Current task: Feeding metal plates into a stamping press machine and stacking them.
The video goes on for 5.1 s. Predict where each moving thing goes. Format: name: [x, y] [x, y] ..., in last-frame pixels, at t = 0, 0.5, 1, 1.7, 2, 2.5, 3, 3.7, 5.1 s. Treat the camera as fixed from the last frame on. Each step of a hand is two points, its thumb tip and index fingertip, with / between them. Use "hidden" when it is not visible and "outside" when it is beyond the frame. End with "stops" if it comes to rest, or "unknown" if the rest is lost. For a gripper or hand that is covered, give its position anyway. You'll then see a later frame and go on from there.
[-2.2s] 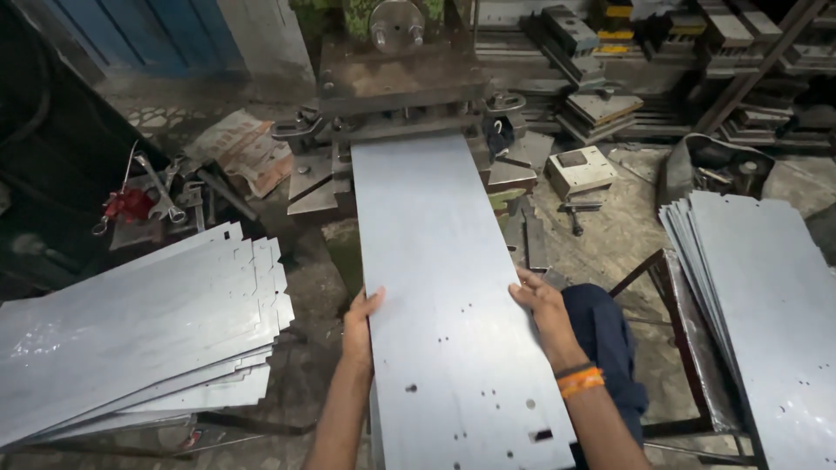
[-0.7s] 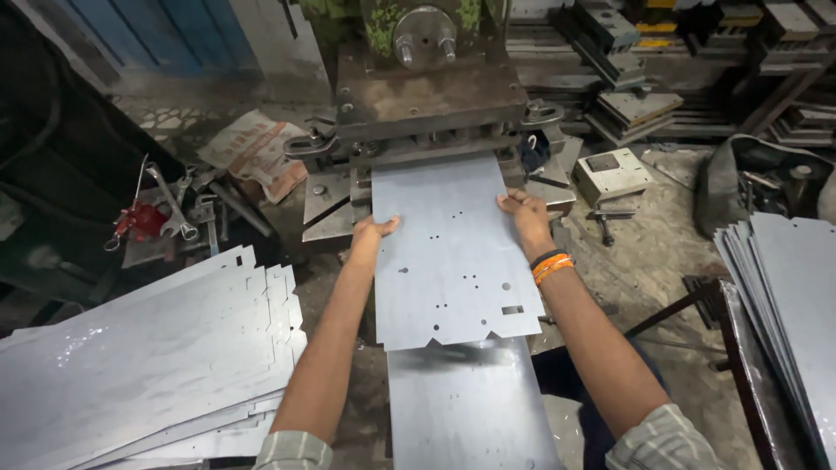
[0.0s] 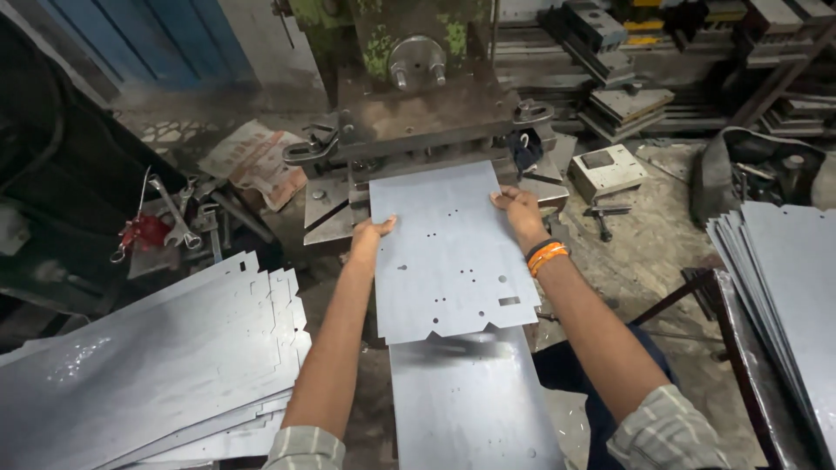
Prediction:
punched grey metal plate: [445, 228] [452, 268] [464, 358] [443, 347] [455, 378] stops
punched grey metal plate: [131, 368] [131, 368] [131, 368] [131, 368] [131, 368] [134, 375] [213, 386] [446, 323] [438, 218]
left hand: [400, 220]/[390, 216] [405, 272]/[394, 267] [413, 410]/[409, 376] [398, 376]/[382, 353] [272, 337]/[246, 322] [277, 347]/[260, 329] [184, 439]/[179, 427] [405, 360]/[405, 343] [389, 212]/[382, 204]
right hand: [491, 196]/[492, 190] [504, 243]/[514, 227] [536, 372]/[538, 330] [506, 341]/[506, 310] [407, 316]/[401, 292] [319, 334]/[331, 333] [393, 334]/[356, 384] [523, 337]/[514, 312] [487, 189]/[489, 181]

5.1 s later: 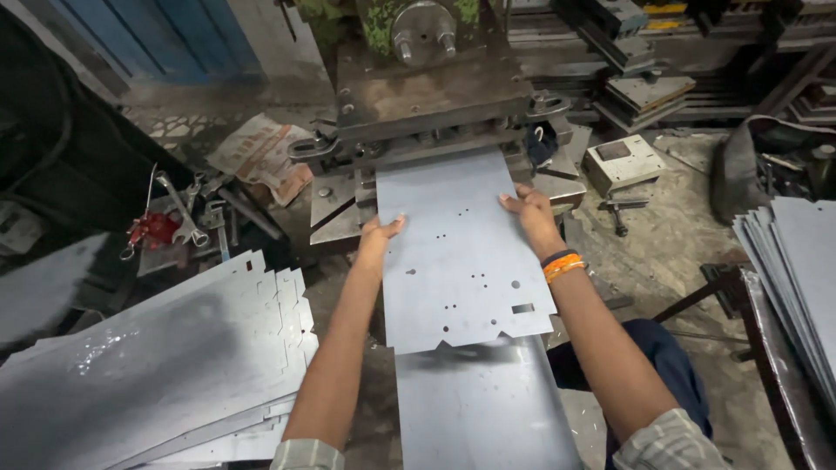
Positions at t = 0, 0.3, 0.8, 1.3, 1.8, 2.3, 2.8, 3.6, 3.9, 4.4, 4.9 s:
punched grey metal plate: [453, 228] [452, 230] [451, 227] [455, 224] [472, 351] [468, 353] [473, 379] stops
punched grey metal plate: hidden [142, 375] [142, 375] [142, 375] [142, 375] [142, 375] [142, 375] [199, 406] [306, 407] [462, 341] [480, 308]
left hand: [402, 220]/[395, 211] [403, 219]/[395, 213] [418, 212]/[398, 216] [405, 215]/[394, 206] [421, 406]/[410, 375] [415, 401]/[404, 369] [253, 333]/[222, 330] [184, 461]/[204, 447] [259, 467]/[250, 449] [419, 403]/[412, 368] [441, 365]/[438, 336]
right hand: [504, 197]/[506, 189] [499, 200]/[501, 191] [497, 200]/[501, 189] [503, 197]/[506, 187] [530, 323]/[532, 296] [520, 320]/[524, 298] [363, 323]/[357, 307] [311, 425]/[313, 419] [476, 334]/[450, 342] [522, 344]/[513, 313] [561, 352]/[552, 316]

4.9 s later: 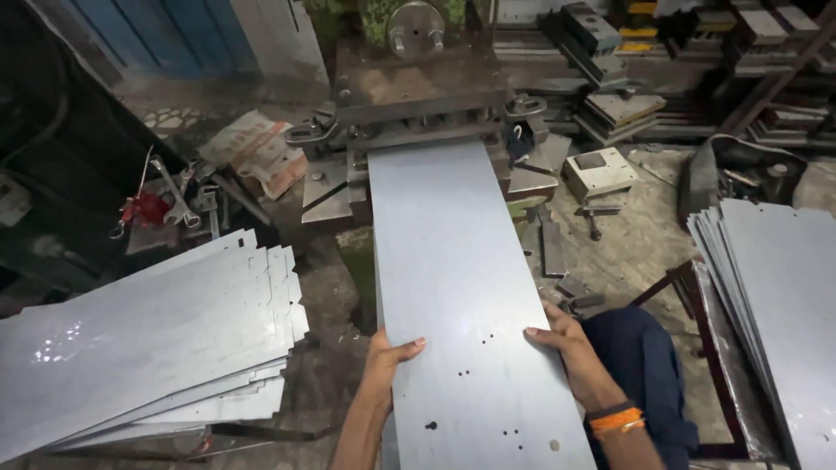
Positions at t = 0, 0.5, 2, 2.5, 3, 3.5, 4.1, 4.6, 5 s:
punched grey metal plate: [457, 298] [433, 221] [431, 219] [434, 216] [433, 217] [435, 213] [451, 339] [445, 326] [458, 368]
left hand: [418, 349]/[416, 324] [391, 211]/[376, 201] [384, 212]/[375, 205] [386, 209]/[377, 202] [385, 210]/[374, 202] [387, 204]/[376, 196] [396, 355]/[400, 350] [372, 321]/[356, 308] [240, 309]/[208, 308]
right hand: [532, 336]/[524, 305] [478, 194]/[482, 188] [477, 194]/[477, 188] [481, 191]/[482, 185] [476, 193]/[477, 188] [480, 190]/[483, 180] [500, 305]/[497, 282] [480, 280]/[486, 268] [373, 301]/[365, 285]

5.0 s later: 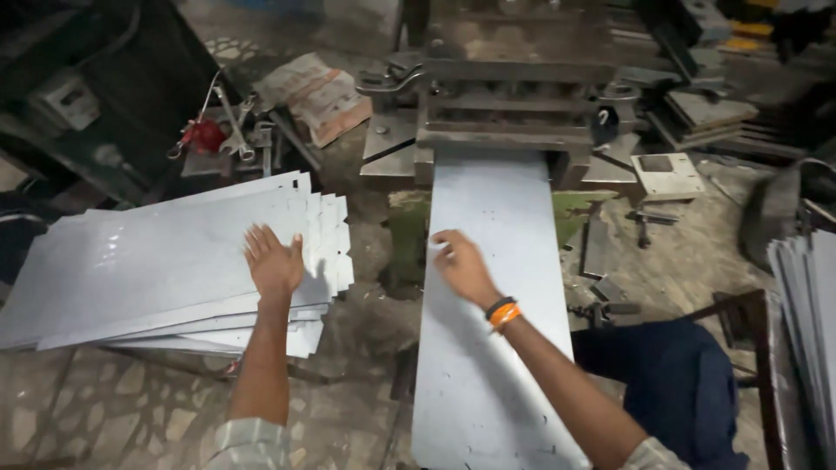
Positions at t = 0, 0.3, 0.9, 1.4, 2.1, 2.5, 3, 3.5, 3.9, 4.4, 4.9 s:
punched grey metal plate: [170, 268] [204, 269] [398, 305] [488, 298] [543, 284] [512, 228] [506, 192] [508, 195] [508, 192] [510, 251] [507, 318]
left hand: [306, 240]/[276, 234] [344, 292]/[331, 271] [364, 376]/[358, 365] [430, 329]/[432, 320] [495, 324]/[500, 299] [474, 224]/[458, 201] [468, 167]/[459, 159] [468, 170]/[458, 160] [469, 166]/[456, 156] [444, 212]/[444, 208] [472, 299]/[466, 292]
right hand: [438, 256]/[433, 239] [353, 292]/[361, 294] [616, 291]/[581, 328] [603, 310]/[599, 284] [651, 306]/[681, 329] [594, 207]/[593, 203] [574, 162]/[575, 156] [571, 164]/[574, 159] [570, 161]/[571, 158] [594, 226]/[591, 219] [570, 301]/[572, 293]

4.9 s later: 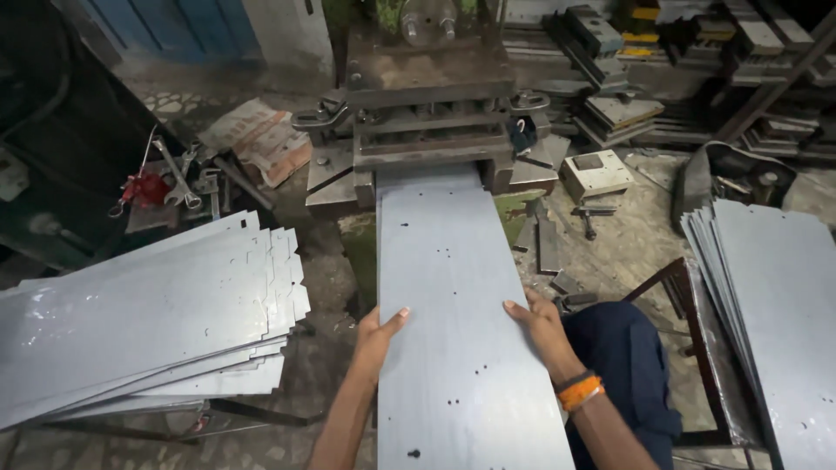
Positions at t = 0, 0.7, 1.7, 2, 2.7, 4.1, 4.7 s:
punched grey metal plate: [458, 326] [426, 299] stops
punched grey metal plate: hidden hidden [130, 333] [197, 327] [455, 278] [433, 189] [433, 190]
left hand: [411, 316]/[406, 309] [386, 275]/[387, 270] [188, 356]/[151, 380] [177, 371]/[186, 368] [406, 304]/[408, 289] [388, 167]/[377, 159] [384, 171]/[376, 163]
right hand: [506, 303]/[509, 294] [460, 265]/[458, 247] [287, 318]/[292, 318] [339, 317]/[330, 352] [516, 292]/[511, 269] [477, 158]/[480, 153] [473, 160]/[477, 153]

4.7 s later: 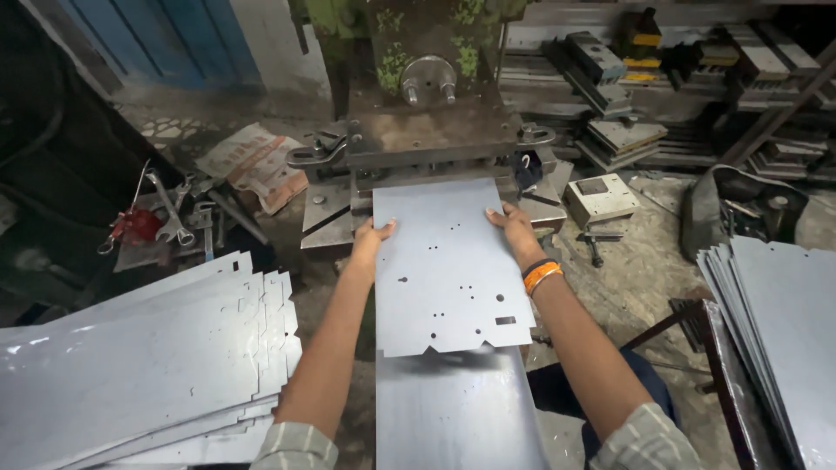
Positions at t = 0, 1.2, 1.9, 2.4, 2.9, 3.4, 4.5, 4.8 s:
punched grey metal plate: [445, 243] [517, 391] stops
punched grey metal plate: [131, 366] [131, 366] [132, 401] [228, 369] [393, 361] [461, 344] [455, 248] [455, 250]
left hand: [394, 227]/[386, 217] [333, 322]/[320, 308] [278, 380]/[255, 362] [218, 425]/[224, 419] [357, 445]/[356, 418] [419, 413]/[423, 394] [408, 237]/[400, 229] [404, 234]/[399, 231]
right hand: [488, 214]/[492, 205] [498, 306]/[501, 284] [312, 381]/[320, 374] [381, 366]/[370, 389] [493, 387]/[480, 353] [568, 404]/[556, 375] [505, 229]/[506, 221] [507, 226]/[507, 221]

